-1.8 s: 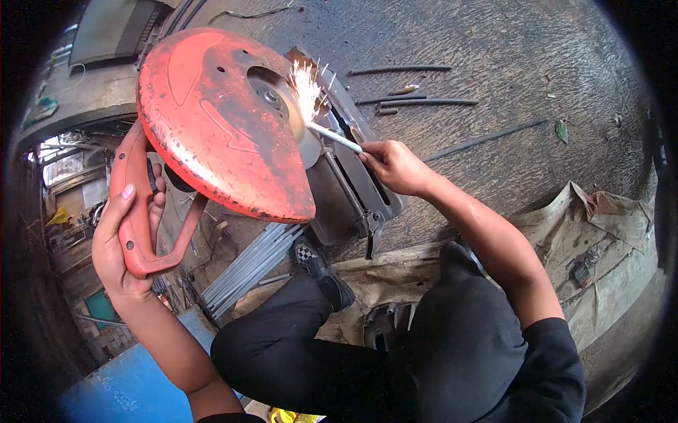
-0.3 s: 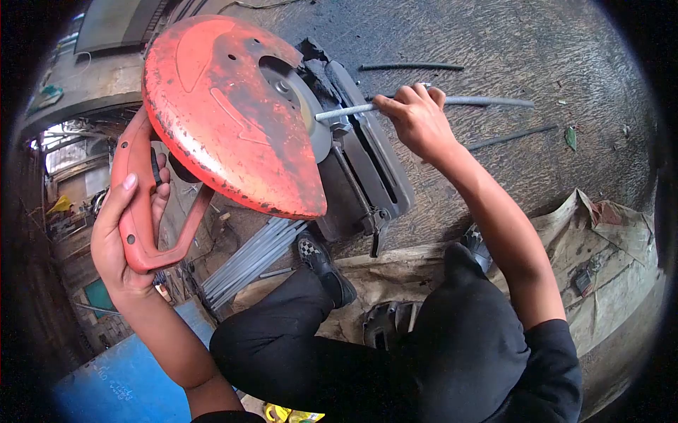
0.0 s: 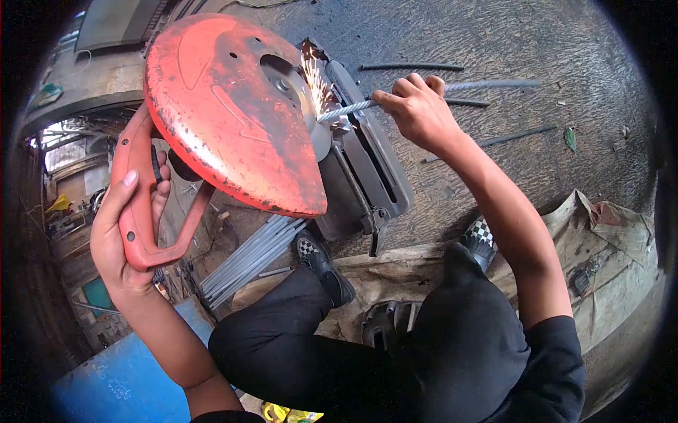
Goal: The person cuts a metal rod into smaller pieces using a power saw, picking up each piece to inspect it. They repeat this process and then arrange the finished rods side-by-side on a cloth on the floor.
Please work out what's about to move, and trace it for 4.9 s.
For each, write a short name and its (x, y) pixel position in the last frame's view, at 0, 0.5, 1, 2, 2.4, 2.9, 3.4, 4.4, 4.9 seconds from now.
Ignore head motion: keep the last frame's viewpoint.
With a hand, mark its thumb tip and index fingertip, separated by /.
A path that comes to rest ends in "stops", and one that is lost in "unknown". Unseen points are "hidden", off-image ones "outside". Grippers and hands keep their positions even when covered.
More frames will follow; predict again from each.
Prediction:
grey threaded metal rod: (426, 91) (421, 131) (401, 156) (399, 159) (407, 160) (402, 165) (397, 163) (396, 162) (390, 169)
right hand: (394, 104)/(378, 98) (392, 129)/(397, 129) (383, 142)/(376, 163) (376, 156)/(372, 146) (383, 156)/(376, 135) (374, 154)/(382, 166) (375, 156)/(379, 156) (376, 148)/(371, 165) (366, 158)/(372, 161)

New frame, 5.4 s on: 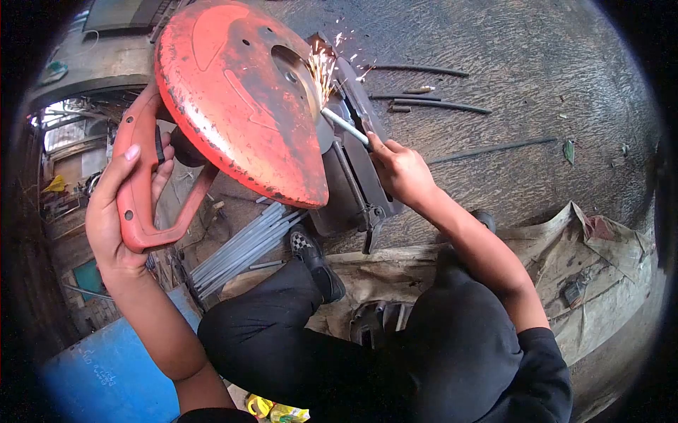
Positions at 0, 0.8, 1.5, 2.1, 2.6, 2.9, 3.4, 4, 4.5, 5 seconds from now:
grey threaded metal rod: (392, 163) (394, 169) (391, 164) (393, 171) (392, 168) (392, 165) (400, 160) (387, 176) (414, 158) (418, 90)
right hand: (376, 158)/(373, 139) (373, 160)/(378, 161) (375, 164)/(370, 141) (373, 158)/(371, 167) (372, 161)/(370, 146) (377, 161)/(370, 141) (383, 147)/(378, 153) (365, 164)/(364, 142) (381, 150)/(379, 138) (374, 102)/(384, 96)

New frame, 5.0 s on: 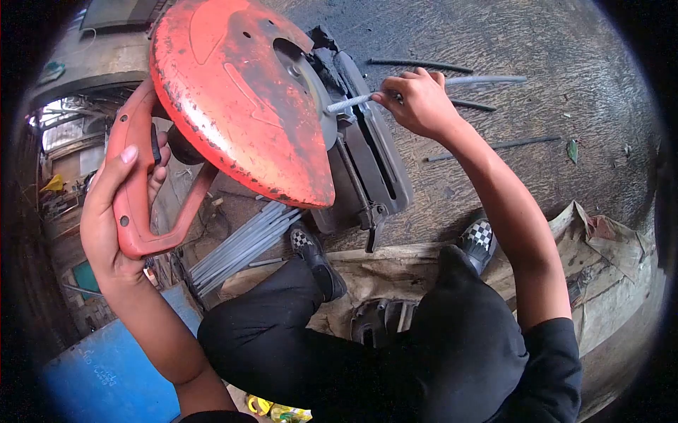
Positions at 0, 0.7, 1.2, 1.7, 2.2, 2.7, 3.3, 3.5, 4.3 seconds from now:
grey threaded metal rod: (424, 86) (426, 73) (426, 96) (424, 122) (426, 112) (434, 108) (439, 98) (435, 83) (430, 72)
right hand: (379, 97)/(389, 91) (374, 99)/(382, 89) (382, 116)/(391, 110) (381, 105)/(410, 137) (368, 107)/(398, 119) (375, 111)/(400, 115) (373, 108)/(398, 107) (382, 105)/(394, 96) (374, 99)/(383, 88)

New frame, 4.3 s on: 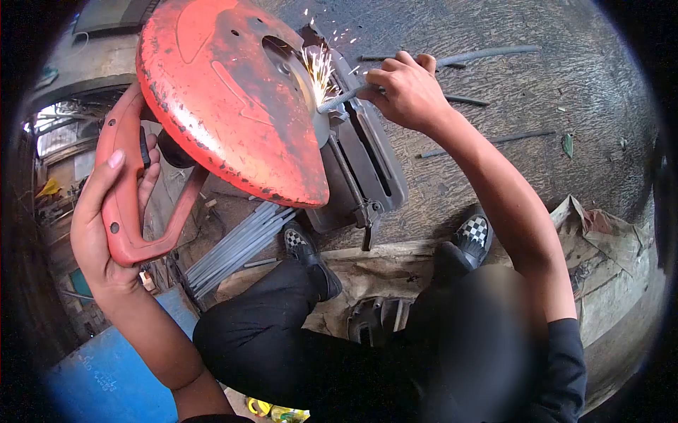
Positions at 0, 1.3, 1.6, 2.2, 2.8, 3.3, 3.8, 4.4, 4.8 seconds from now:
grey threaded metal rod: (422, 67) (429, 76) (428, 76) (425, 72) (420, 140) (421, 158) (424, 133) (419, 90) (421, 84)
left hand: (114, 157)/(132, 134) (131, 197)/(140, 143) (128, 191)/(135, 141) (127, 189)/(137, 141) (122, 188)/(133, 132) (123, 187)/(134, 133) (122, 185)/(134, 134) stops
right hand: (364, 95)/(374, 84) (374, 97)/(389, 92) (370, 100)/(382, 93) (366, 97)/(378, 90) (404, 112)/(413, 158) (409, 128)/(419, 181) (398, 124)/(397, 142) (366, 104)/(381, 104) (364, 102)/(375, 97)

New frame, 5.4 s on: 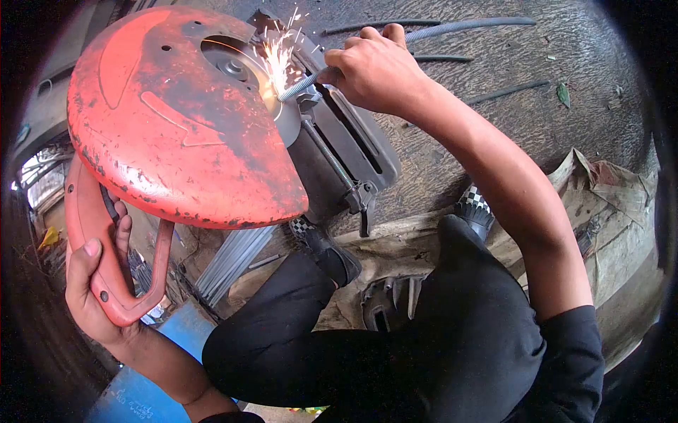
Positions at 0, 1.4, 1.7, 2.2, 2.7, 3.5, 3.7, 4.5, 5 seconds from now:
grey threaded metal rod: (394, 41) (396, 41) (402, 40) (416, 124) (415, 133) (394, 57) (396, 48) (407, 50) (391, 32)
right hand: (332, 75)/(342, 69) (327, 76)/(342, 67) (335, 80)/(344, 73) (394, 106)/(399, 144) (387, 120)/(405, 157) (328, 83)/(343, 75) (329, 79)/(342, 69) (343, 89)/(347, 76) (323, 72)/(334, 60)

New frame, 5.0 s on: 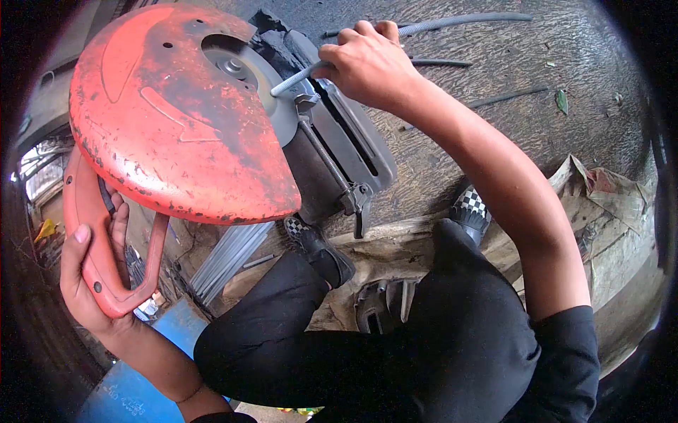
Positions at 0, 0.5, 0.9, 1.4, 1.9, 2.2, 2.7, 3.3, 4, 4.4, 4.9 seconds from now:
grey threaded metal rod: (390, 35) (396, 33) (399, 36) (415, 107) (457, 130) (444, 125) (430, 128) (370, 132) (366, 139) (368, 140) (373, 149)
right hand: (321, 73)/(332, 62) (319, 74)/(329, 60) (326, 77)/(336, 65) (393, 98)/(394, 121) (456, 100)/(436, 149) (444, 102)/(421, 148) (437, 89)/(410, 143) (341, 123)/(355, 128) (338, 133)/(345, 137) (339, 138)/(336, 123) (344, 148)/(339, 127)

